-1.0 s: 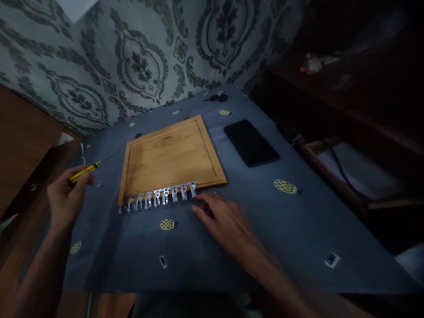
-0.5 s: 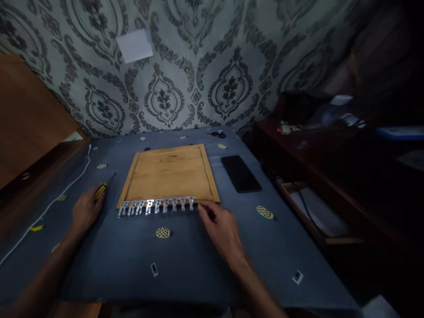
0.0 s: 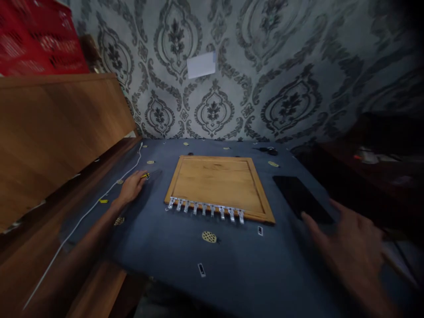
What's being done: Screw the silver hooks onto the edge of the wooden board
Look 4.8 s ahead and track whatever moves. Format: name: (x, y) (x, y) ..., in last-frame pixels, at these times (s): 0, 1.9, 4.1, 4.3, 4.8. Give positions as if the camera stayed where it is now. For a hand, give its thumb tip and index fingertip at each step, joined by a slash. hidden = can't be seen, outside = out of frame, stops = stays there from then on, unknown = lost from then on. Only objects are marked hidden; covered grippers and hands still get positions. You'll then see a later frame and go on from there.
yellow-handled screwdriver: (145, 176) (160, 164) stops
black smartphone: (301, 198) (306, 197) (306, 199) (303, 203) (312, 210)
left hand: (145, 177)/(148, 173) outside (172, 210)/(178, 226) (158, 167)/(162, 166) (164, 162)/(163, 160)
right hand: (305, 208)/(327, 200) (303, 204)/(331, 202) (322, 198)/(289, 185) (322, 203)/(295, 190) (330, 216)/(306, 195)

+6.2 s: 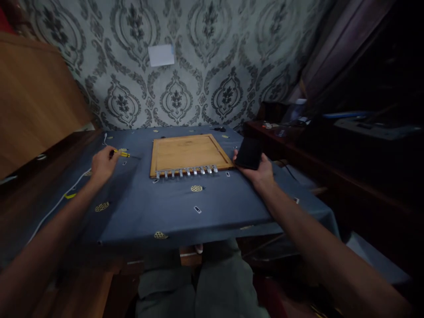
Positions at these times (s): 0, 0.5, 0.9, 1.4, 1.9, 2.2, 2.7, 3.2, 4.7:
yellow-handled screwdriver: (125, 155) (160, 140) (193, 145) (200, 147) (203, 146) (204, 147) (207, 144) (206, 146) (210, 145)
black smartphone: (250, 153) (249, 157) (250, 158) (251, 157) (252, 157) (252, 158) (251, 162) (249, 167) (253, 162)
left hand: (120, 152)/(119, 155) (152, 132)/(148, 134) (188, 136)/(182, 139) (197, 138)/(188, 140) (200, 137)/(192, 140) (199, 138)/(194, 139) (206, 139)/(194, 139) (200, 140)/(196, 140) (207, 144)/(198, 141)
right hand: (258, 152)/(249, 145) (255, 154)/(245, 149) (258, 154)/(244, 151) (260, 152)/(245, 151) (260, 153)/(247, 150) (259, 153)/(245, 149) (259, 156)/(247, 153) (254, 155)/(254, 155) (200, 190)/(189, 181)

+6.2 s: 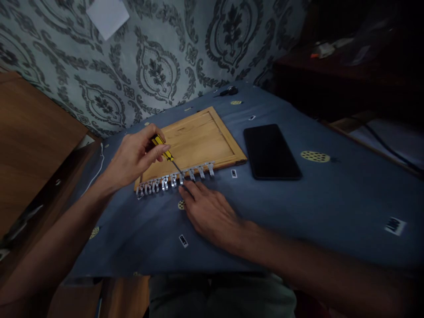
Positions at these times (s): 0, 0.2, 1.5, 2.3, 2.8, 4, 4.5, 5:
yellow-handled screwdriver: (168, 155) (168, 155) (166, 152) (168, 155) (171, 155) (165, 157) (170, 157) (152, 138)
left hand: (175, 148)/(164, 145) (175, 148)/(164, 146) (169, 147)/(161, 145) (171, 152)/(164, 151) (178, 147)/(166, 151) (174, 148)/(164, 152) (177, 149)/(171, 149) (150, 131)/(145, 132)
right hand: (191, 204)/(178, 189) (191, 203)/(178, 190) (190, 204)/(180, 192) (191, 204)/(180, 193) (190, 203)/(183, 201) (189, 203)/(182, 199) (190, 201)/(185, 200) (190, 201)/(187, 200)

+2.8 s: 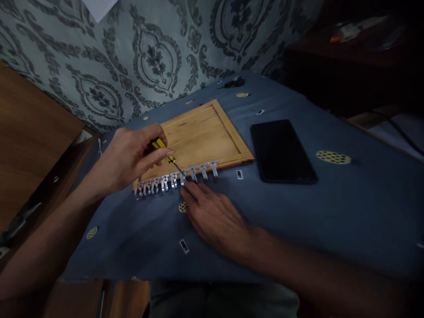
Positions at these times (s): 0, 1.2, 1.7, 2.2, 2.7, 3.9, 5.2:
yellow-handled screwdriver: (170, 158) (165, 159) (171, 158) (150, 137) (113, 156) (121, 176) (120, 177)
black smartphone: (282, 151) (282, 151) (282, 151) (282, 151) (282, 151) (282, 151) (259, 150)
left hand: (178, 147)/(165, 150) (174, 148)/(162, 152) (177, 149)/(171, 148) (145, 129)/(141, 129) (106, 151)/(100, 156) (121, 179)/(120, 177) (158, 195)/(149, 171)
right hand: (191, 206)/(183, 202) (190, 205)/(183, 200) (191, 203)/(186, 201) (191, 203)/(188, 202) (192, 203)/(189, 202) (250, 173)/(314, 137) (266, 152)/(279, 145)

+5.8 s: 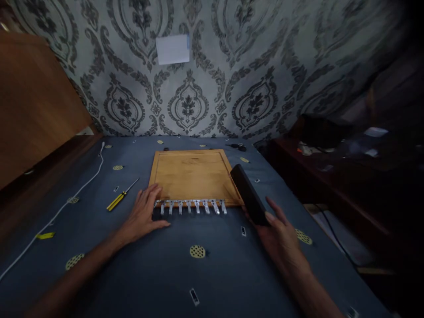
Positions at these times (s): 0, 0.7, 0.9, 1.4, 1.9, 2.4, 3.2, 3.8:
black smartphone: (249, 194) (153, 274) (149, 301) (201, 257) (271, 217) (281, 220) stops
left hand: (167, 222)/(162, 190) (123, 242)/(149, 231) (119, 254)/(152, 252) (166, 248)/(174, 242) (218, 243)/(224, 236) (228, 238)/(233, 227) (222, 218)/(224, 210) (225, 219)/(227, 213)
right hand: (262, 207)/(265, 196) (162, 311)/(173, 249) (173, 279)/(143, 281) (222, 256)/(185, 261) (285, 219)/(259, 211) (298, 224)/(268, 215) stops

